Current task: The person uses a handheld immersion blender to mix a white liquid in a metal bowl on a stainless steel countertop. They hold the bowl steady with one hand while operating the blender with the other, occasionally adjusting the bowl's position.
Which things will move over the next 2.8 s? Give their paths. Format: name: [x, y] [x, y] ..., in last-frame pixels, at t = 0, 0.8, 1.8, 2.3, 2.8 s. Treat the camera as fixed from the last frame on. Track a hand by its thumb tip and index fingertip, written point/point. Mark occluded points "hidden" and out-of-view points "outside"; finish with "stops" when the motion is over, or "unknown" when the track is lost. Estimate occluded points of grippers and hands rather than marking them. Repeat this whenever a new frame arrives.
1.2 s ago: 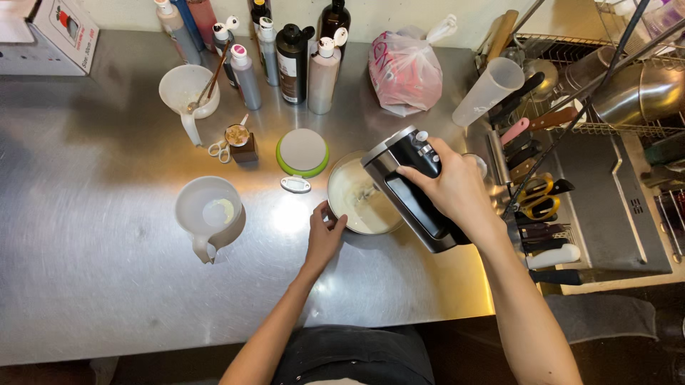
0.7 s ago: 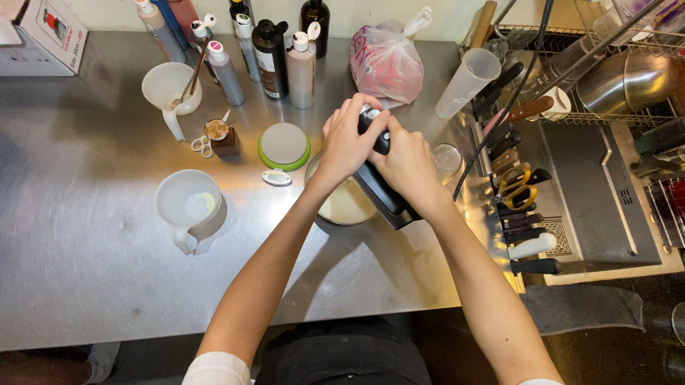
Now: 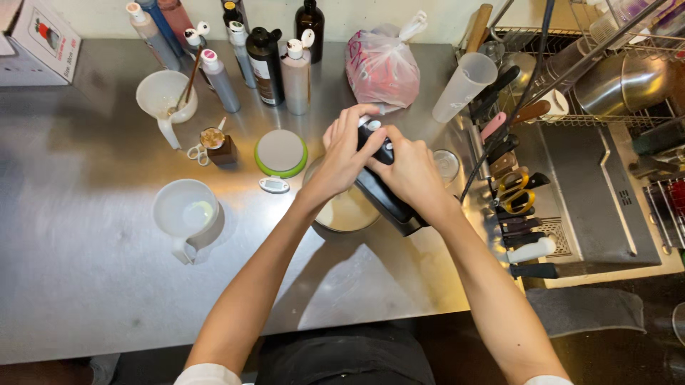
black and silver electric hand mixer: [385, 178] [381, 183] [436, 140] stops
metal mixing bowl: [342, 192] [349, 192] [352, 177] [366, 173] [364, 171]
left hand: [381, 136]/[373, 110] [327, 222]/[318, 212] [332, 206]/[319, 199] [355, 208]/[338, 202] [358, 203]/[339, 199]
right hand: [362, 155]/[381, 134] [368, 158]/[400, 141] [424, 136]/[431, 98] [430, 147]/[426, 111] [433, 153]/[435, 110]

